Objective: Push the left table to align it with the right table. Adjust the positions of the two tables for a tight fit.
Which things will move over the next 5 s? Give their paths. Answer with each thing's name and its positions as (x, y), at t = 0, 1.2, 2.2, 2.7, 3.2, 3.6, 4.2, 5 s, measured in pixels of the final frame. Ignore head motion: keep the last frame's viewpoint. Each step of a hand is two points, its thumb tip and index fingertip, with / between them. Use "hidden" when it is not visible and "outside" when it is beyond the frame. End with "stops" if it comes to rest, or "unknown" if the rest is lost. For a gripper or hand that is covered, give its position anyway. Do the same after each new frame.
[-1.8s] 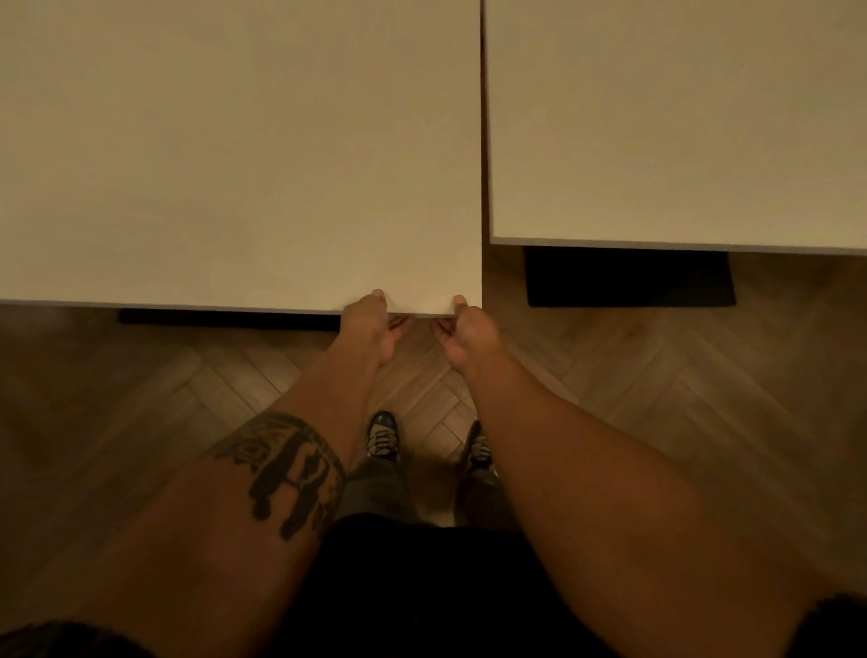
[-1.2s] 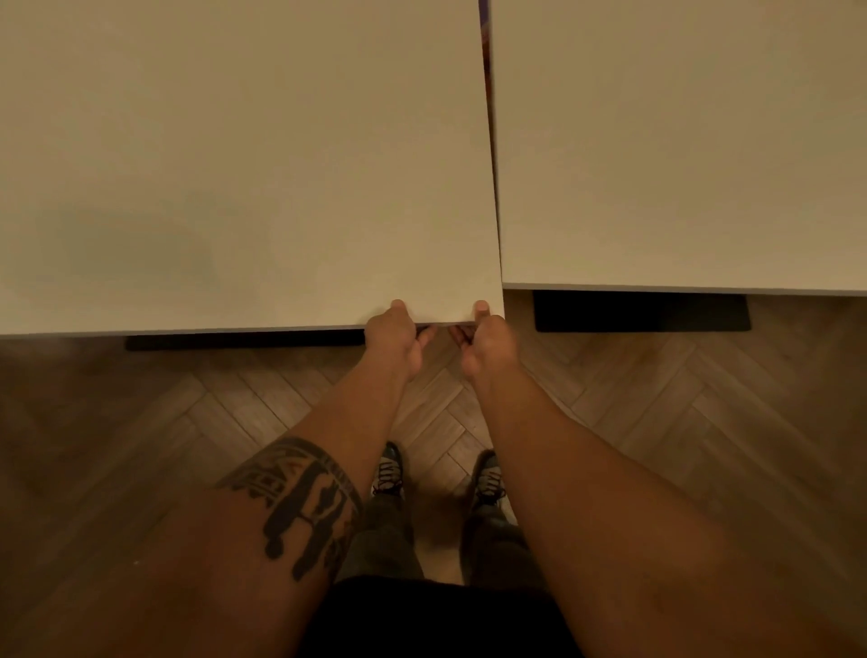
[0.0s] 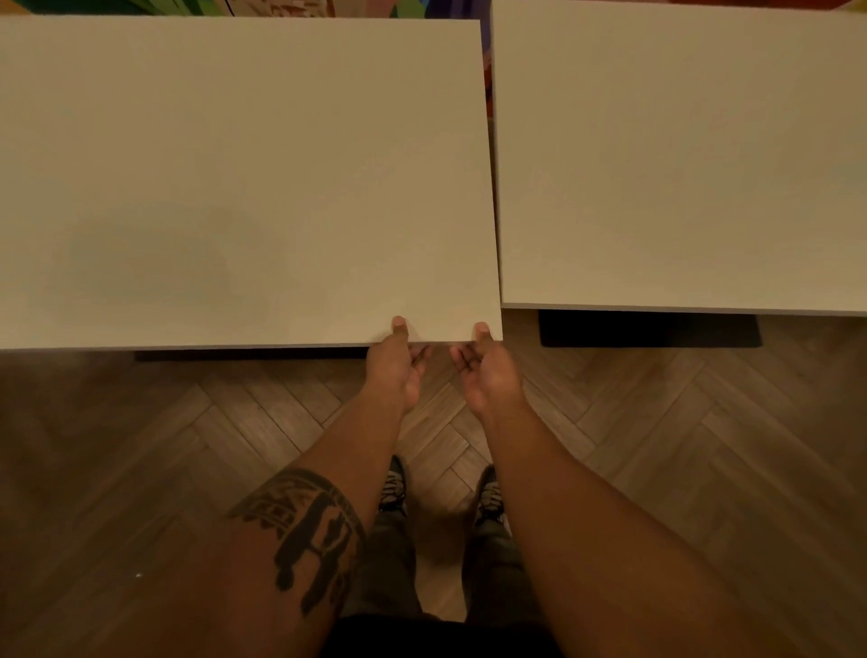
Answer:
white rectangular table: (241, 179) (309, 193) (289, 187) (254, 200) (254, 193) (258, 195) (275, 198) (275, 198)
white rectangular table: (691, 156) (720, 171) (717, 186) (717, 186) (717, 186) (717, 186) (734, 192) (721, 188)
left hand: (407, 320)/(417, 328) (532, 299)/(537, 309) (466, 304)/(470, 318) (446, 327)/(448, 337) (449, 311)/(453, 322) (447, 316)/(450, 329) (546, 325)/(537, 332) (534, 325)/(528, 331)
right hand: (473, 331)/(466, 332) (561, 293)/(546, 303) (484, 318)/(479, 327) (469, 339)/(464, 339) (472, 324)/(466, 331) (482, 329)/(474, 334) (553, 317)/(546, 326) (547, 318)/(550, 320)

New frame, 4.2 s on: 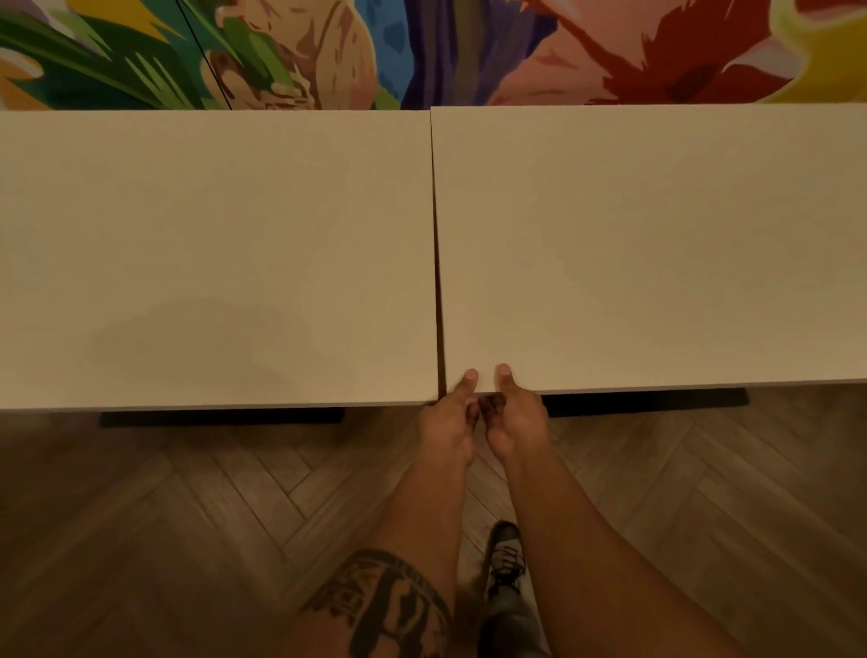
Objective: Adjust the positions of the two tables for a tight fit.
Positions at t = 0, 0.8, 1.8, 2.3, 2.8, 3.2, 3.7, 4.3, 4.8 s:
white rectangular table: (656, 246) (643, 243) (626, 241) (626, 241) (626, 241) (626, 241) (626, 241) (631, 243) (617, 245)
left hand: (485, 378)/(479, 385) (474, 378)/(469, 384) (382, 372)/(391, 378) (389, 359)/(399, 369) (387, 373)/(394, 384) (390, 370)/(395, 383) (389, 373)/(395, 387) (512, 366)/(509, 375) (513, 372)/(504, 378)
right hand: (495, 370)/(495, 380) (490, 371)/(497, 373) (402, 384)/(403, 388) (411, 371)/(410, 374) (414, 390)/(420, 391) (408, 376)/(417, 384) (408, 385)/(424, 389) (640, 340)/(618, 340) (637, 347)/(623, 351)

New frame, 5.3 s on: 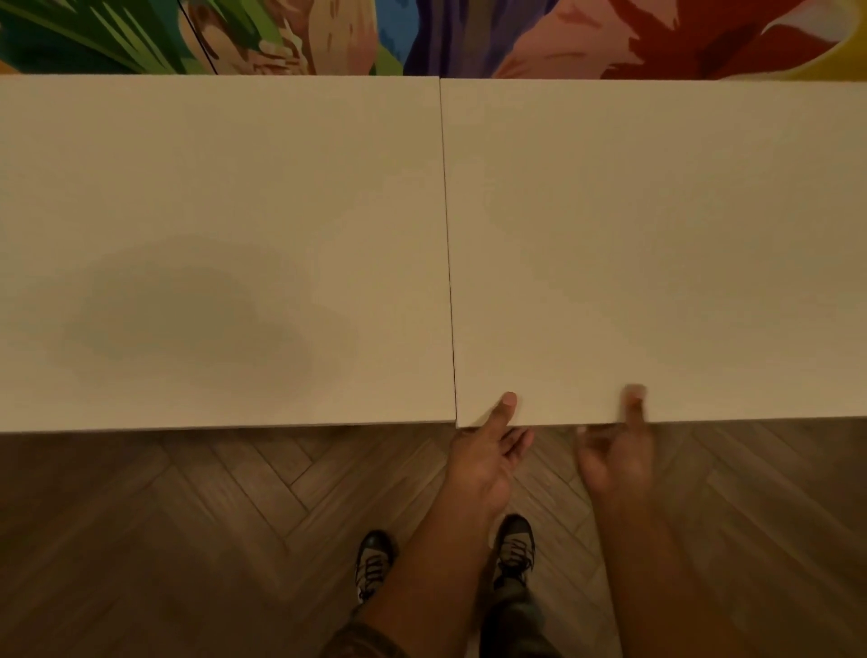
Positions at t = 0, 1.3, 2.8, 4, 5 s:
white rectangular table: (214, 250) (197, 248) (187, 264) (171, 262) (205, 253)
white rectangular table: (662, 250) (652, 238) (700, 269) (655, 263) (670, 246)
left hand: (521, 404)/(518, 408) (408, 378)/(422, 380) (448, 398)/(456, 407) (410, 399)/(414, 412) (504, 399)/(493, 399)
right hand: (631, 388)/(607, 383) (467, 379)/(450, 384) (493, 404)/(481, 414) (433, 409)/(433, 420) (521, 387)/(501, 395)

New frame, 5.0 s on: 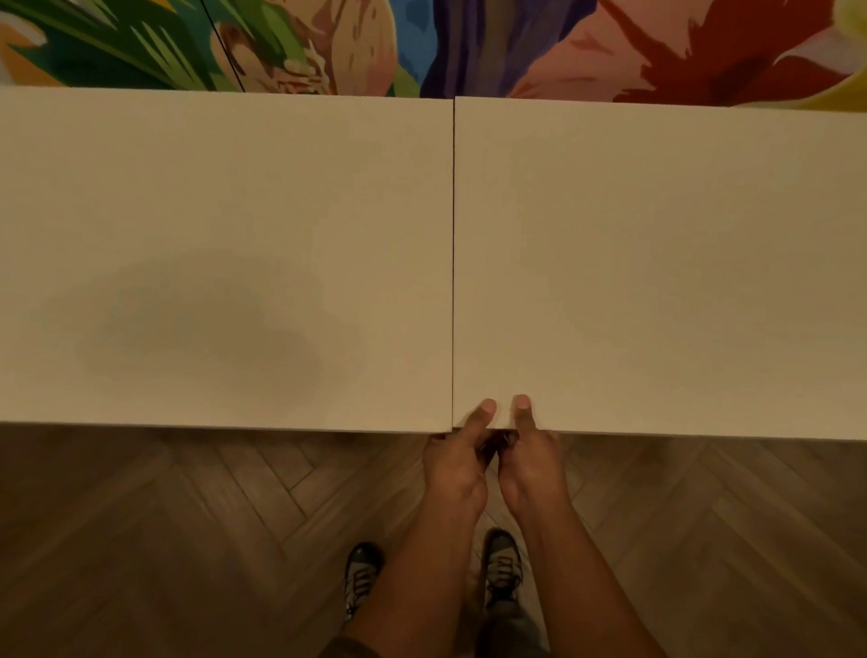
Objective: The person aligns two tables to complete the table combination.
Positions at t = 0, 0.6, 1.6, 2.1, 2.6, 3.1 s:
white rectangular table: (219, 258) (205, 257) (212, 249) (220, 250) (213, 249) (203, 251)
left hand: (500, 412)/(490, 411) (414, 391)/(423, 399) (416, 390)/(426, 403) (432, 385)/(448, 395) (447, 392)/(459, 397) (434, 402)/(433, 412)
right hand: (519, 401)/(498, 408) (444, 398)/(434, 398) (453, 408)/(440, 406) (464, 397)/(455, 397) (459, 402)/(447, 402) (461, 410)/(442, 427)

